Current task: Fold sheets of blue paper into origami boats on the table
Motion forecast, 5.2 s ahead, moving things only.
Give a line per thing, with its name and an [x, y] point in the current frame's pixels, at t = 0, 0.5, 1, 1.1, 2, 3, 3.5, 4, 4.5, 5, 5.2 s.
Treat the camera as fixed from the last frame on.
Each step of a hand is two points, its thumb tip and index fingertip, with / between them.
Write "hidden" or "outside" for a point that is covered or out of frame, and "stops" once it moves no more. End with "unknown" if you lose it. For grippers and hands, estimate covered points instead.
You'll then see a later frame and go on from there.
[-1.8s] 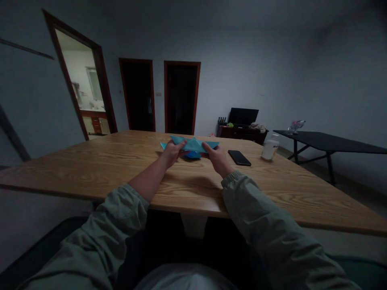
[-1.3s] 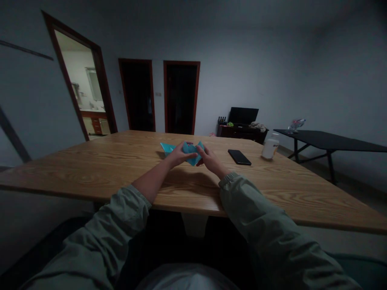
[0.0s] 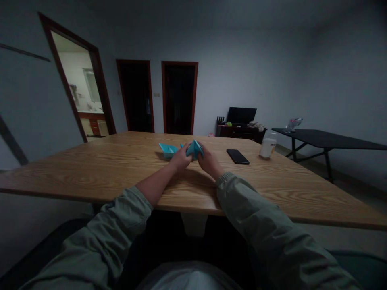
left hand: [194, 155]/[195, 142] [192, 150]/[194, 142] [189, 143]/[186, 142] [191, 143]/[189, 143] [191, 151]/[190, 149] [182, 156]/[188, 148] [194, 154]/[194, 144] [191, 150]/[193, 143] [192, 153]/[192, 144] [193, 151]/[190, 145] [195, 151]/[193, 146]
right hand: [199, 153]/[199, 141] [195, 150]/[196, 141] [196, 155]/[195, 142] [193, 155]/[192, 143] [195, 153]/[198, 146] [196, 158]/[196, 146] [195, 156]/[197, 151] [192, 152]/[194, 141] [190, 154]/[187, 151] [193, 152]/[191, 147] [196, 152]/[193, 146]

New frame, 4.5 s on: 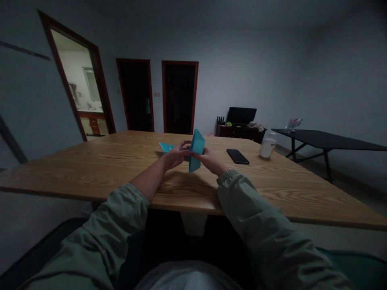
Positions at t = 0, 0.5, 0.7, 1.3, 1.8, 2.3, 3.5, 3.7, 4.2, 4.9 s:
light blue origami paper: [196, 150] [193, 151] [193, 150] [192, 144] [193, 144] [190, 170] [192, 179] [193, 180] [193, 176] [195, 179]
left hand: [192, 152]/[193, 144] [194, 150]/[191, 145] [195, 150]/[193, 146] [180, 141]/[175, 141] [168, 137]/[167, 138] [165, 165]/[160, 164] [177, 167]/[173, 159] [177, 164]/[175, 160] [176, 159]/[170, 158] [175, 158]/[166, 159]
right hand: [191, 153]/[188, 150] [193, 151]/[191, 147] [196, 151]/[194, 145] [211, 145]/[209, 138] [220, 141]/[217, 144] [216, 170]/[222, 175] [208, 167]/[212, 162] [208, 167]/[211, 164] [215, 165]/[217, 164] [214, 166]/[218, 165]

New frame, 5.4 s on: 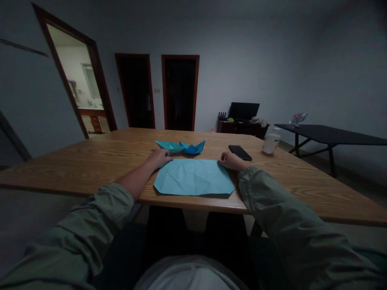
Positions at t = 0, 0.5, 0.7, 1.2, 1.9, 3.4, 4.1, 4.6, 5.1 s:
light blue origami paper: [194, 176] [194, 174] [197, 172] [199, 168] [203, 169] [203, 166] [201, 172] [197, 175] [201, 174]
left hand: [174, 158]/[169, 158] [170, 156]/[168, 155] [180, 177]/[183, 167] [183, 186]/[187, 179] [175, 181]/[176, 181] [178, 177]/[183, 176] [194, 163]/[196, 157] [193, 163]/[187, 156] [185, 163]/[178, 155]
right hand: [219, 162]/[223, 162] [220, 159]/[223, 156] [221, 168]/[217, 160] [230, 180]/[220, 175] [238, 184]/[229, 180] [237, 180]/[234, 179] [212, 165]/[205, 156] [207, 162]/[213, 156] [235, 150]/[232, 153]

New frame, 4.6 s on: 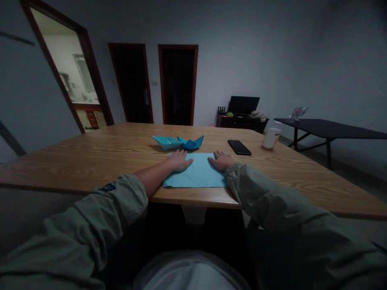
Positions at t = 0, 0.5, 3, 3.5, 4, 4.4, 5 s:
light blue origami paper: [197, 171] [201, 170] [190, 154] [196, 153] [198, 167] [197, 172] [201, 168]
left hand: [193, 158]/[186, 151] [184, 158]/[177, 149] [179, 136]/[172, 126] [185, 151]/[184, 141] [182, 153]/[186, 158] [199, 170]/[204, 162] [190, 176]/[195, 158]
right hand: [208, 157]/[214, 151] [239, 144]/[235, 147] [205, 152]/[206, 146] [210, 151]/[210, 148] [212, 154]/[211, 158] [196, 166]/[195, 157] [212, 158]/[211, 159]

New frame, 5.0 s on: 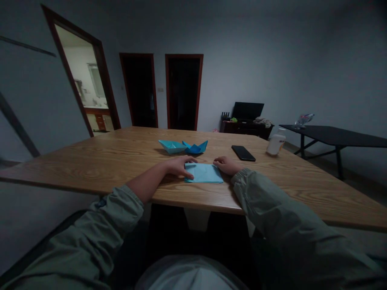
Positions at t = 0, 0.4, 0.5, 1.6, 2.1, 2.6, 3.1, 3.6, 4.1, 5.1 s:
light blue origami paper: [203, 172] [198, 179] [199, 179] [214, 166] [202, 158] [207, 158] [206, 154] [207, 153] [205, 149] [205, 163]
left hand: [193, 178]/[197, 163] [194, 165]/[193, 160] [197, 175]/[198, 164] [211, 170]/[209, 173] [208, 143]/[205, 142] [208, 145]/[202, 135] [210, 149]/[204, 135] [209, 146]/[202, 145] [207, 147]/[205, 151] [192, 153]/[190, 145]
right hand: [213, 163]/[213, 164] [210, 164]/[210, 163] [209, 165]/[210, 163] [214, 155]/[214, 152] [202, 149]/[200, 139] [203, 153]/[199, 141] [206, 151]/[202, 140] [206, 149]/[206, 138] [206, 150]/[203, 141] [219, 151]/[218, 147]

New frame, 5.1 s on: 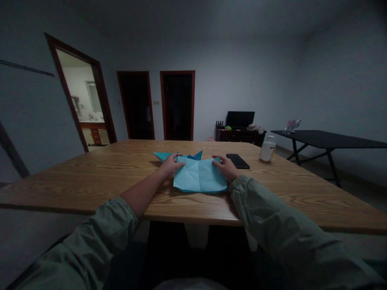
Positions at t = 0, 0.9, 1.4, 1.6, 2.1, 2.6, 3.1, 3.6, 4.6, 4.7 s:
light blue origami paper: [200, 174] [199, 166] [197, 174] [195, 179] [195, 182] [196, 180] [197, 180] stops
left hand: [186, 165]/[184, 157] [186, 163]/[185, 161] [181, 171]/[181, 169] [183, 177]/[188, 171] [188, 193]/[193, 182] [188, 192]/[193, 182] [184, 178]/[186, 177] [181, 180]/[183, 178] stops
right hand: [212, 161]/[211, 158] [210, 162]/[208, 162] [213, 172]/[209, 171] [211, 176]/[202, 169] [202, 194]/[197, 179] [206, 192]/[198, 181] [211, 178]/[207, 178] [218, 184]/[209, 182] [217, 179]/[216, 177] [216, 179]/[215, 177]

